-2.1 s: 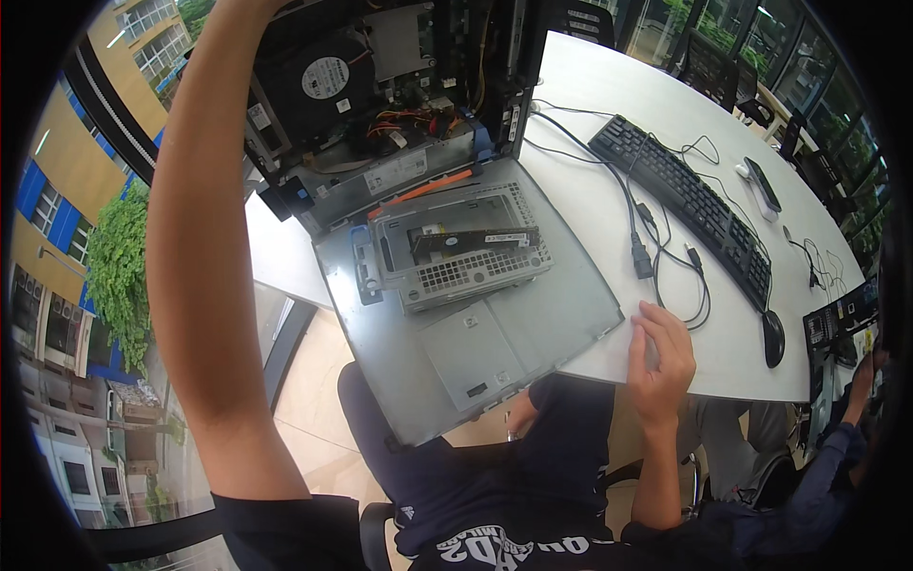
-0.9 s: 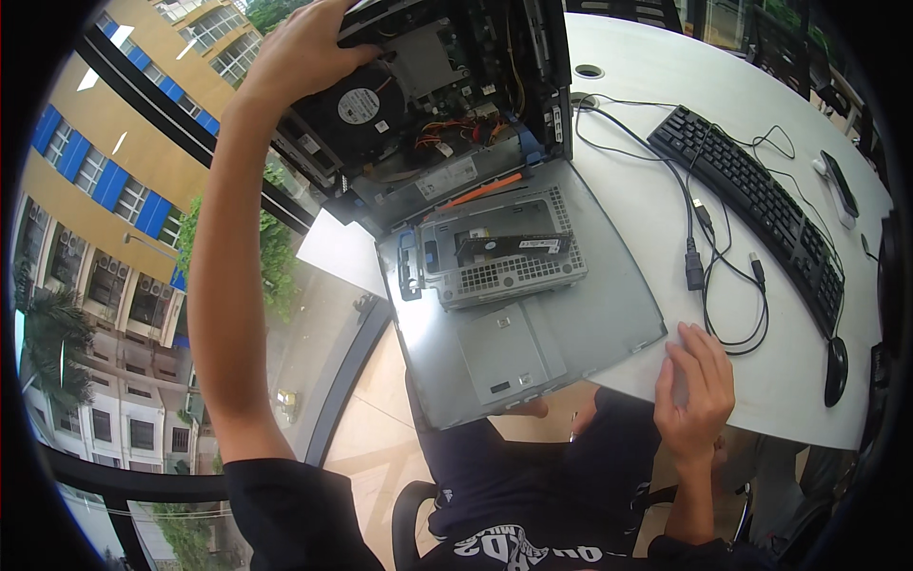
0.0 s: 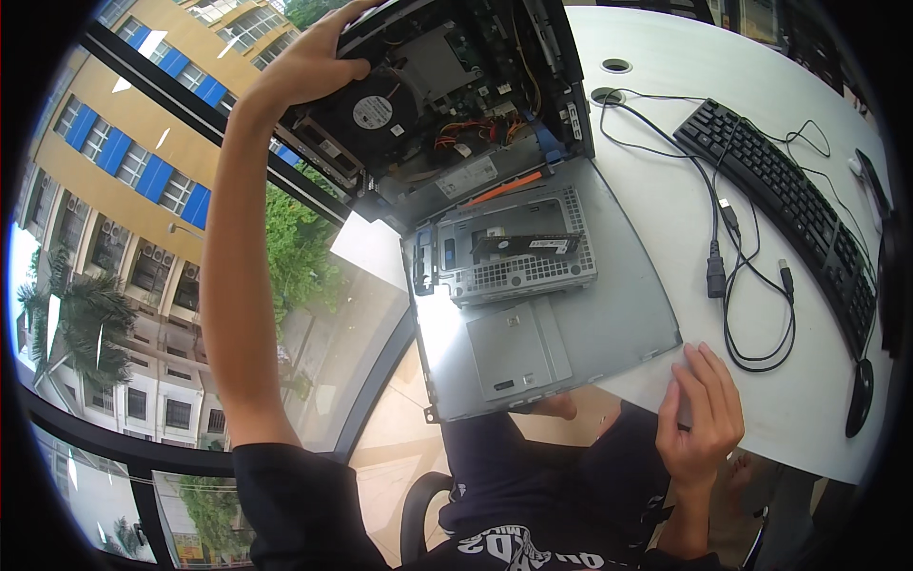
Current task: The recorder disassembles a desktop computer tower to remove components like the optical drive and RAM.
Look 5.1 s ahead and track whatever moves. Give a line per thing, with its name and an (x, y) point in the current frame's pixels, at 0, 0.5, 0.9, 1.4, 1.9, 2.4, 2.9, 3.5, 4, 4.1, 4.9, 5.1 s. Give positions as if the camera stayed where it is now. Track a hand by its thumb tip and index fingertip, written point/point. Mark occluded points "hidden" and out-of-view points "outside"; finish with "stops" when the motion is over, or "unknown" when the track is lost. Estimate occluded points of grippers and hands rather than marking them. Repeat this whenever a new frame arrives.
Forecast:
left hand: (358, 71)/outside (366, 67)/outside (341, 96)/(334, 43) (329, 60)/(308, 31) (386, 205)/(384, 194) (411, 180)/(363, 171) (385, 209)/(367, 174) (421, 218)/(409, 214) (428, 222)/(405, 210) (430, 222)/(406, 212) (406, 258)/(406, 229) (407, 259)/(402, 231)
right hand: (680, 389)/(681, 370) (682, 386)/(682, 368) (689, 382)/(688, 365) (694, 376)/(691, 363) (703, 372)/(698, 358) (709, 368)/(705, 356) (705, 370)/(701, 357) (705, 370)/(700, 357) (700, 376)/(696, 365) (697, 379)/(694, 369) (663, 393)/(679, 368) (658, 381)/(676, 360)

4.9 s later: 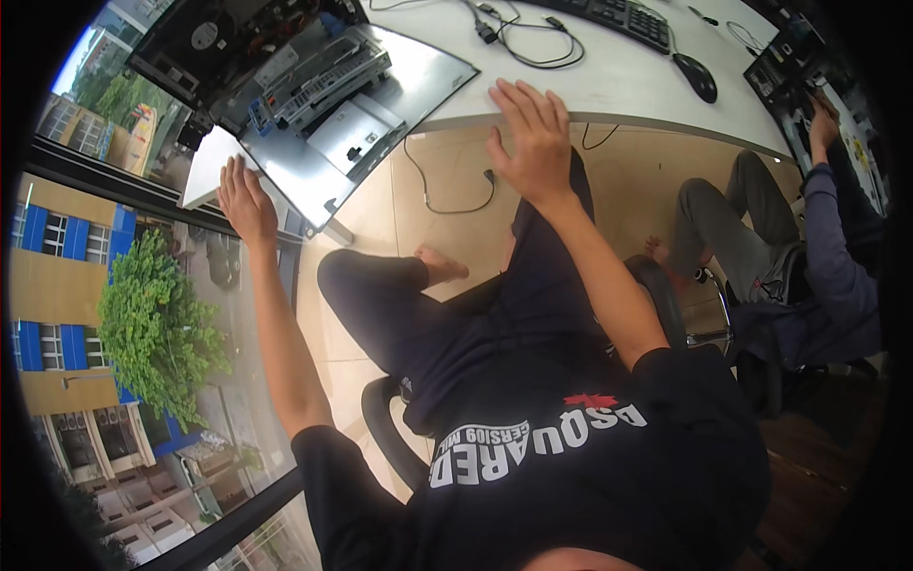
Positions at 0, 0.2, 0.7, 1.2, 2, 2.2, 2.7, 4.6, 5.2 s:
left hand: (243, 172)/(235, 155) (244, 174)/(233, 158) (244, 177)/(233, 163) (249, 180)/(237, 166) (263, 174)/(252, 158) (255, 180)/(244, 163) (254, 179)/(242, 164) (253, 181)/(242, 165) (235, 183)/(231, 173)
right hand: (499, 127)/(493, 93) (491, 126)/(488, 93) (473, 129)/(484, 102) (491, 120)/(491, 105) (524, 129)/(514, 103) (515, 129)/(505, 104) (514, 130)/(503, 102) unknown

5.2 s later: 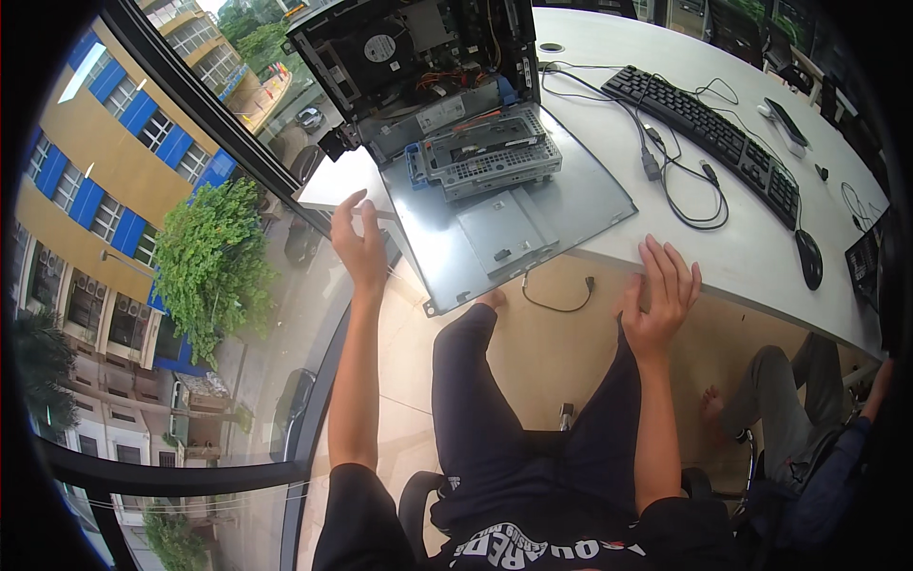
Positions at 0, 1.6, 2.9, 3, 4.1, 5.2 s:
black RAM stick: (496, 147) (439, 94) (473, 115) (496, 144) (470, 165) (574, 279)
left hand: (367, 206)/(366, 193) (443, 101)/(430, 95) (450, 147)/(443, 137) (454, 157)/(446, 145) (457, 169)/(461, 158) (527, 310)/(538, 257)

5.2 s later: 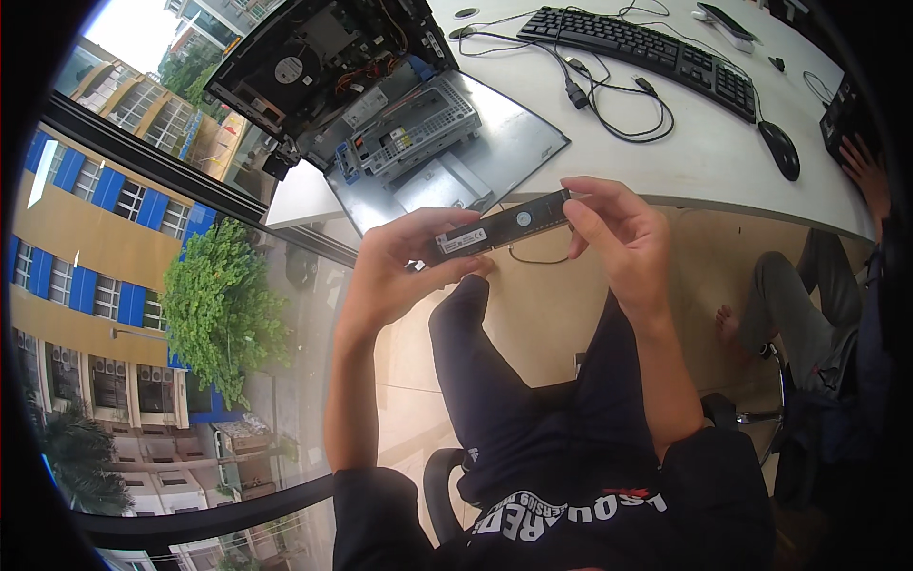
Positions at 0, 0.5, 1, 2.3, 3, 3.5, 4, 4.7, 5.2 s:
black RAM stick: (502, 226) (504, 226) (506, 229) (535, 308) (503, 294) (434, 102) (423, 125) stops
left hand: (469, 268)/(468, 214) (469, 263)/(467, 209) (465, 259)/(459, 213) (515, 340)/(498, 300) (455, 312)/(447, 277) (522, 331)/(525, 332) (534, 341)/(532, 341) (446, 308)/(466, 297) (398, 264)/(402, 236)
right hand: (569, 209)/(561, 184) (572, 213)/(565, 188) (577, 220)/(567, 196) (595, 264)/(576, 261) (560, 283)/(548, 263) (475, 82)/(479, 76) (475, 67)/(496, 48) (569, 136)/(572, 123) (558, 157)/(556, 137)

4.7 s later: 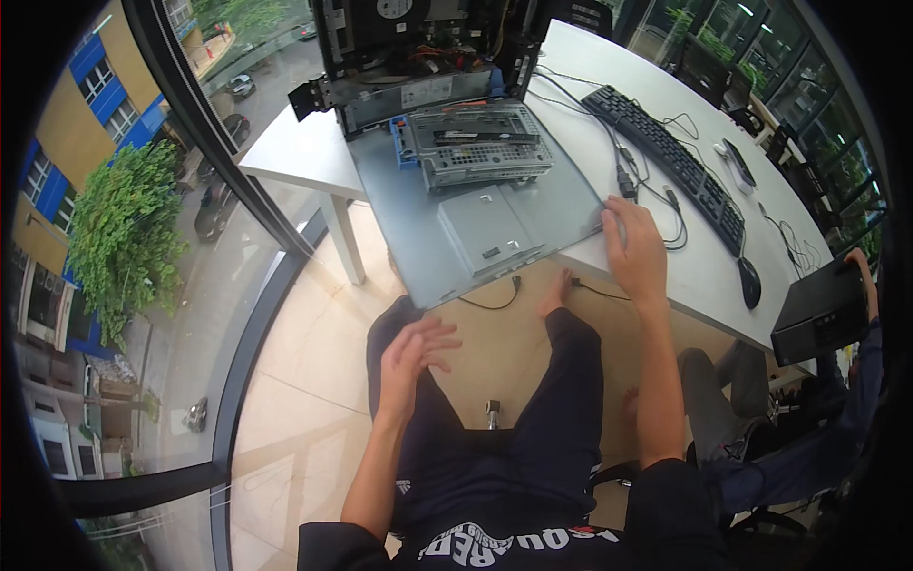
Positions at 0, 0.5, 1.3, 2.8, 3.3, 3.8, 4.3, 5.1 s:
black RAM stick: (486, 138) (486, 138) (486, 138) (486, 138) (486, 138) (486, 138) (493, 147) (537, 97)
open black computer tower: (425, 43) (425, 43) (425, 43) (425, 43) (425, 43) (425, 43) (425, 43) (408, 54)
left hand: (427, 336)/(442, 328) (410, 277)/(411, 246) (391, 284)/(414, 259) (332, 183)/(351, 186) (332, 197)/(355, 200) (295, 233)/(319, 213) (228, 104)/(246, 94) (291, 61)/(309, 57)
right hand: (608, 217)/(610, 206) (592, 231)/(595, 212) (601, 235)/(617, 211) (608, 270)/(591, 263) (618, 284)/(592, 280) (647, 341)/(613, 308) (532, 137)/(527, 137) (530, 89)/(498, 80)

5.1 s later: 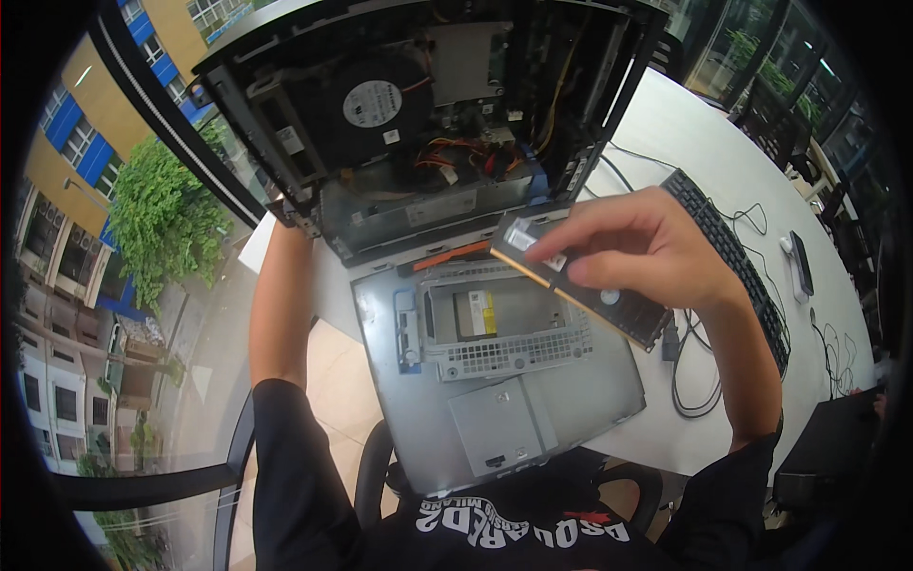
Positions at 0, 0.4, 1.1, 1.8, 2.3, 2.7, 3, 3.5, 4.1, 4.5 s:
black RAM stick: (582, 283) (572, 170) (525, 220) (574, 180) (601, 180) (631, 195) (623, 196) (554, 111) (536, 85) (535, 83)
open black computer tower: (435, 121) (427, 120) (432, 124) (426, 125) (411, 123) (411, 123) (410, 121) (396, 118) (393, 129) (393, 130)
left hand: (297, 120)/(319, 112) (307, 115)/(329, 108) (310, 129)/(331, 122) (291, 126)/(313, 120) (298, 299)/(288, 250) (329, 236)/(304, 179) (342, 218)/(328, 190) (242, 114)/(271, 103) (271, 144)/(295, 137) (270, 142)/(295, 135)
right hand: (574, 274)/(532, 246) (617, 180)/(587, 147) (565, 230)/(559, 221) (596, 176)/(578, 161) (620, 176)/(603, 161) (651, 196)/(634, 180) (644, 197)/(626, 181) (570, 148)/(561, 115) (547, 93)/(538, 58) (546, 95)/(536, 59)

